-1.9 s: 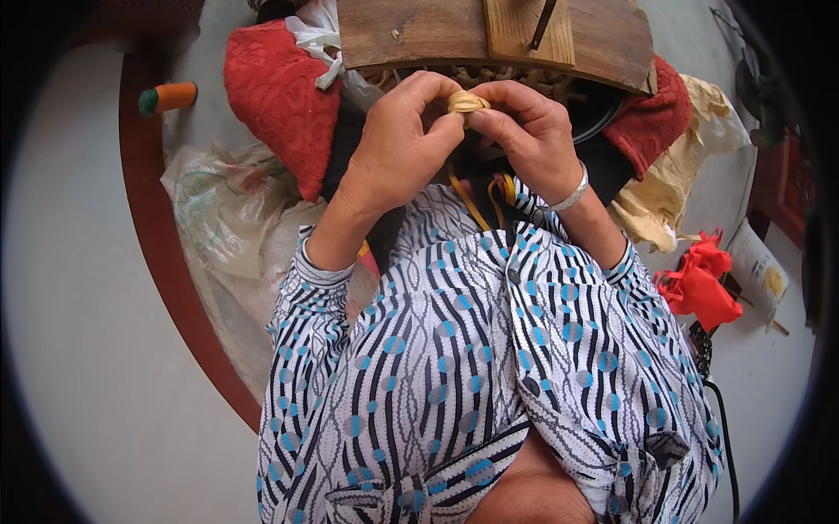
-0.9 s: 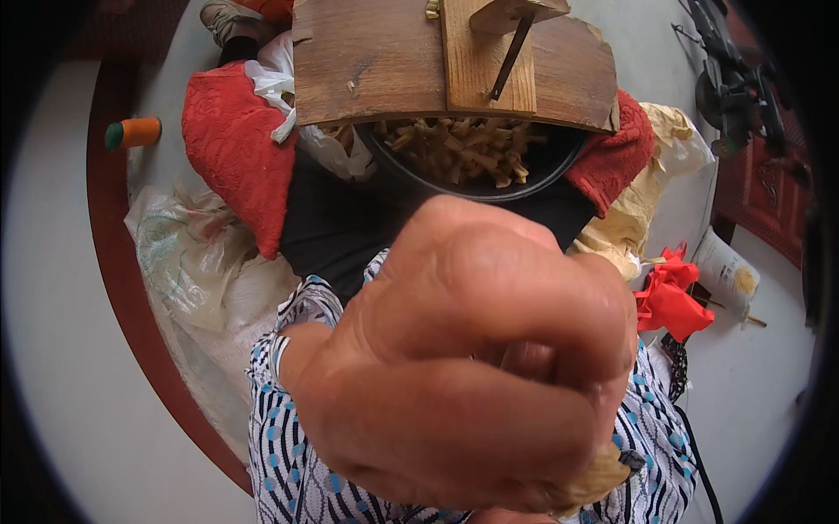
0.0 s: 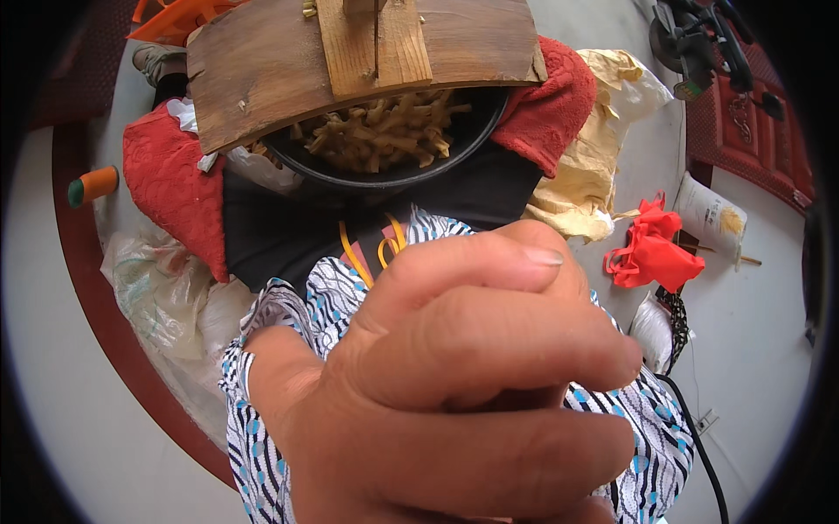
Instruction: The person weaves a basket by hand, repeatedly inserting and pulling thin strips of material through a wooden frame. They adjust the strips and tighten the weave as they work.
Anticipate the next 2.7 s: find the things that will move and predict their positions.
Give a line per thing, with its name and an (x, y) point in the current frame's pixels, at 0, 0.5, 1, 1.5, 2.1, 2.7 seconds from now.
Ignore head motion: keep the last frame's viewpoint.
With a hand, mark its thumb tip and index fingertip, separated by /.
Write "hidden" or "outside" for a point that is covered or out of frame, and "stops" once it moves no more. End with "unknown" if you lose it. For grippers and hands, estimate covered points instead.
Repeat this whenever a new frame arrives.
short knotted yellow strip: (389, 236) (385, 174) (394, 154) (384, 175) (386, 201) (374, 155)
left hand: (519, 458)/(371, 442) (341, 200)/(282, 105) (366, 174)/(371, 167) (386, 193)/(381, 202) (380, 207)/(364, 220) (351, 168)/(362, 193)
right hand: outside (431, 167)/(404, 160) (393, 174)/(362, 119) (399, 187)/(386, 168) (400, 190)/(388, 181) (401, 160)/(385, 144)

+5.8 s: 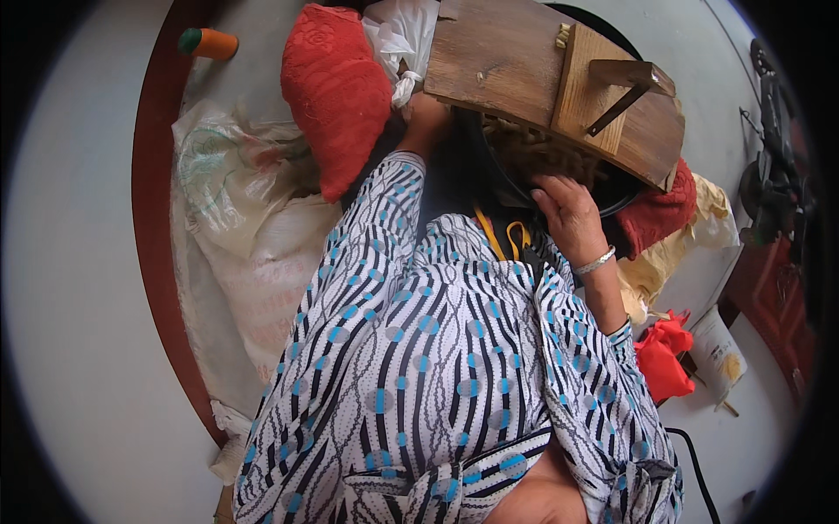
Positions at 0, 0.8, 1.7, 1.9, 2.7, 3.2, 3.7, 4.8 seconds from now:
long flat yellow strip: hidden (532, 217) (637, 238) (577, 279) (524, 211) (504, 186) (517, 188) (608, 163)
left hand: (444, 104)/(441, 98) (538, 342)/(521, 335) (536, 183)/(523, 169) (533, 252)/(502, 246) (492, 204)/(502, 164) (435, 140)/(438, 135) (427, 170)/(438, 140) (609, 184)/(614, 173)
right hand: (537, 194)/(539, 180) (507, 229)/(515, 170) unknown

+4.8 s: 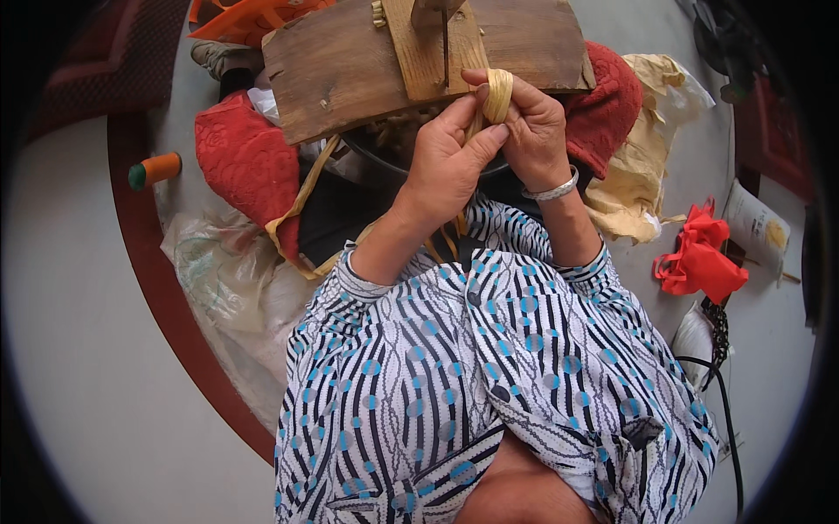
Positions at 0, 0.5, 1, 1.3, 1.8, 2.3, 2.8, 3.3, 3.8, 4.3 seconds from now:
long flat yellow strip: (496, 98) (482, 119) (474, 129) (471, 118) (462, 143) (475, 142) (479, 130) (454, 55) (420, 69) (446, 182)
left hand: (504, 120)/(509, 104) (459, 139)/(464, 111) (482, 141)/(474, 105) (469, 122)/(459, 112) (438, 167)/(436, 155) (446, 160)/(446, 145) (445, 146)/(447, 132) (422, 63)/(425, 50) (410, 79)/(407, 80) (444, 98)/(440, 120)
right hand: (486, 92)/(469, 71) (473, 119)/(467, 117) (474, 126)/(454, 124) (474, 137)/(468, 123) (521, 110)/(497, 93) (492, 150)/(502, 142) (514, 111)/(499, 104) (499, 49)/(485, 37) (490, 76)/(487, 56) (453, 189)/(447, 190)

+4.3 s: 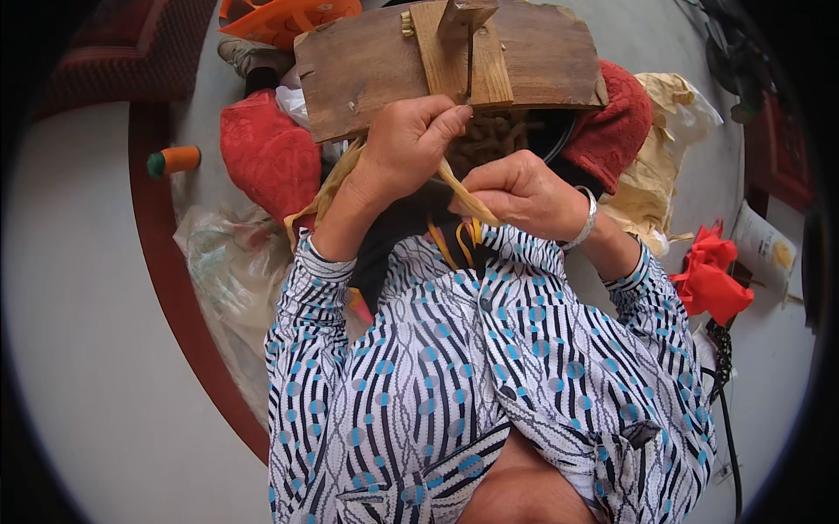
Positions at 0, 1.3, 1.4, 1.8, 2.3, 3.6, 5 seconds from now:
long flat yellow strip: (461, 191) (493, 146) (489, 133) (481, 162) (485, 162) (426, 65) (492, 133)
left hand: (464, 110)/(459, 131) (500, 156)/(500, 120) (497, 143)/(491, 117) (469, 179)/(472, 173) (456, 174)/(455, 164) (423, 69)/(413, 68) (482, 157)/(483, 146)
right hand: (468, 197)/(462, 198) (493, 146)/(477, 141) (491, 143)/(482, 134) (524, 113)/(506, 98) (503, 165)/(511, 153) (514, 83)/(510, 73) (487, 137)/(489, 129)

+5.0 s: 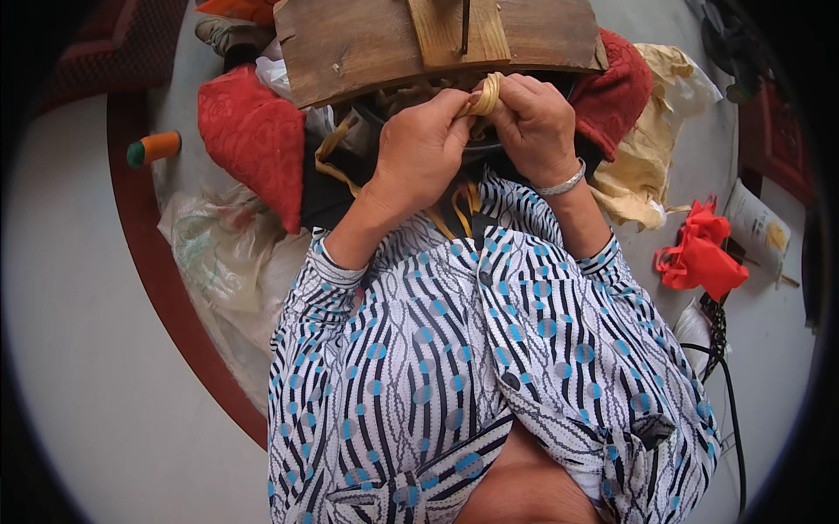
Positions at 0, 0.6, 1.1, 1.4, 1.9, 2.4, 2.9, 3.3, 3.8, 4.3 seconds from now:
long flat yellow strip: (486, 96) (477, 116) (469, 110) (474, 118) (413, 209) (484, 116) (489, 137) (460, 27) (435, 54) (469, 121)
left hand: (476, 120)/(477, 109) (473, 128)/(480, 89) (460, 93)/(469, 96) (467, 142)/(477, 132) (481, 444)/(509, 408) (452, 130)/(444, 125) (473, 137)/(473, 150) (430, 26)/(436, 29) (413, 44)/(410, 53) (451, 104)/(459, 104)
right hand: (481, 99)/(484, 92) (487, 109)/(453, 107) (480, 110)/(472, 103) (516, 89)/(490, 71) (545, 127)/(508, 109) (550, 85)/(528, 61) (512, 135)/(504, 122) (505, 24)/(500, 20) (505, 55)/(504, 39) (481, 91)/(497, 95)

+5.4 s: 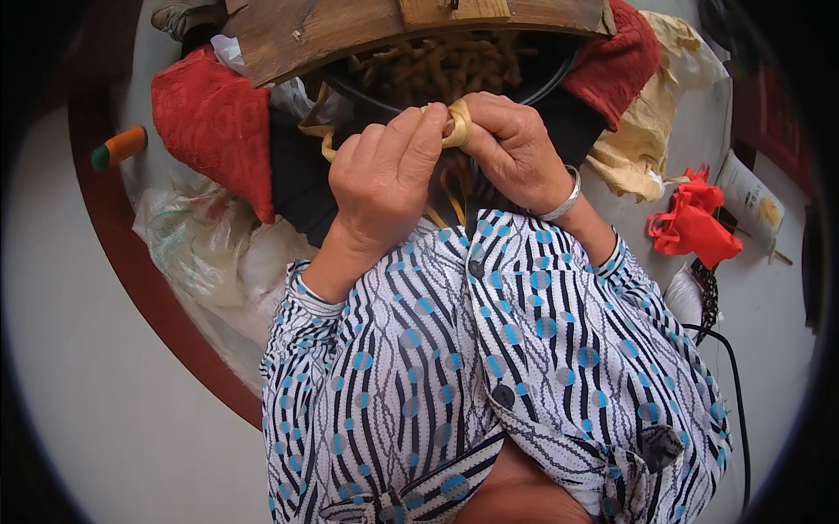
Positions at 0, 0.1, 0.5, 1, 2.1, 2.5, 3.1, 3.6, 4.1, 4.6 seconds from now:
long flat yellow strip: (458, 126) (453, 130) (469, 90) (486, 85) (481, 104) (471, 15) outside (439, 99) (658, 182) (503, 32)
left hand: (430, 143)/(442, 105) (428, 146)/(440, 106) (469, 115)/(466, 65) (461, 84)/(485, 99) (472, 104)/(467, 125) (435, 22)/(443, 19) outside (416, 41)/(402, 54) (617, 196)/(620, 124) (501, 98)/(501, 31)
right hand: (450, 133)/(445, 127) (445, 134)/(430, 133) (467, 95)/(443, 85) (508, 60)/(497, 58) (500, 127)/(491, 101) (525, 19)/(512, 7) (507, 5)/outside (452, 84)/(468, 93) (624, 186)/(558, 139) (492, 36)/(474, 4)

